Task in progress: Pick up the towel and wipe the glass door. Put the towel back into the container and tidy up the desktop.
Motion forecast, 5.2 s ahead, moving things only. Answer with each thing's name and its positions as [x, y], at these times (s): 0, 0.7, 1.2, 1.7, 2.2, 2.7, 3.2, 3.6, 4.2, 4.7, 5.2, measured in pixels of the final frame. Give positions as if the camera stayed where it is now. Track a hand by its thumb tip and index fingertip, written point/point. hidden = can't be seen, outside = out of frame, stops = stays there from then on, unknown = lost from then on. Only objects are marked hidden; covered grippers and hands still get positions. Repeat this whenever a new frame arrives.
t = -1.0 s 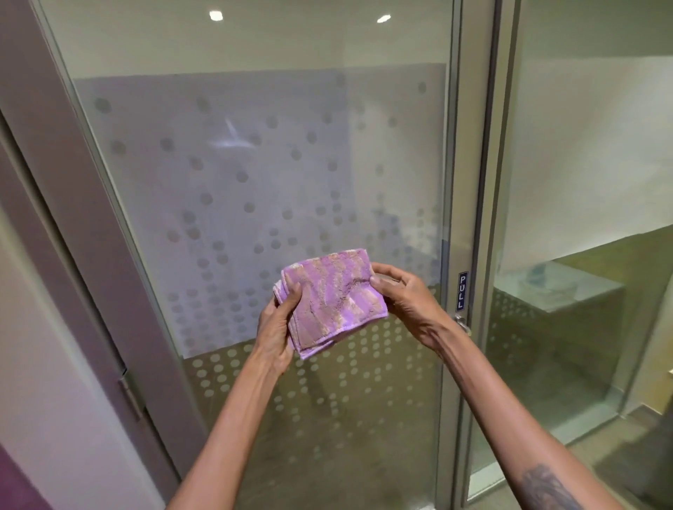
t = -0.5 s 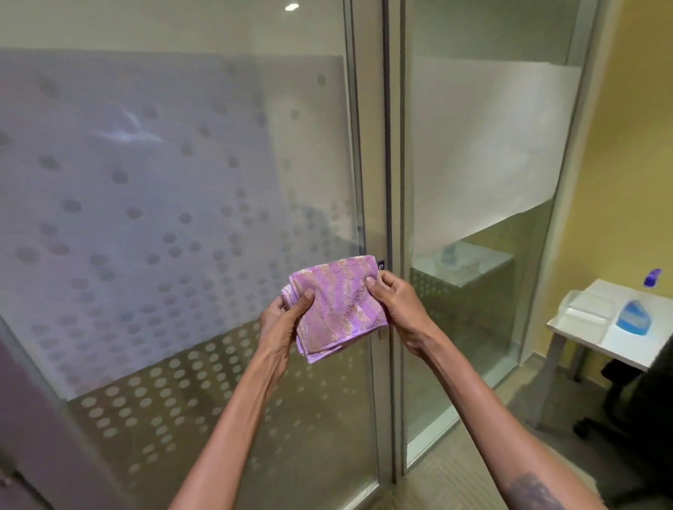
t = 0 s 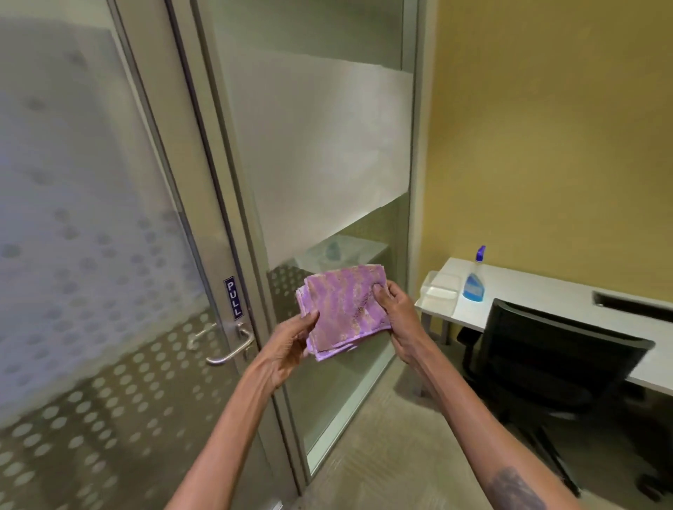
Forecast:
pink and yellow striped towel: [346, 309] [444, 290] [452, 272] [451, 267] [446, 280] [441, 292] [440, 297] stops
blue spray bottle: [475, 282] [475, 282] [475, 282] [475, 282] [475, 282] [475, 282] [475, 282] [475, 282] [476, 272] [453, 259] [448, 276]
left hand: [319, 316]/[327, 315] [429, 279]/[425, 277] [433, 258]/[434, 258] [438, 249]/[434, 249] [436, 260]/[432, 262] [435, 270]/[433, 273] [437, 278]/[436, 279] [459, 266]/[457, 264] [467, 250]/[473, 245] [448, 237]/[451, 234] [444, 253]/[444, 249]
right hand: [371, 287]/[366, 286] [471, 273]/[466, 276] [472, 259]/[468, 265] [467, 257]/[468, 259] [461, 270]/[463, 274] [452, 277]/[458, 281] [450, 281]/[454, 285] [474, 262]/[488, 262] [479, 244]/[481, 243] [454, 231]/[457, 231] [448, 252]/[452, 252]

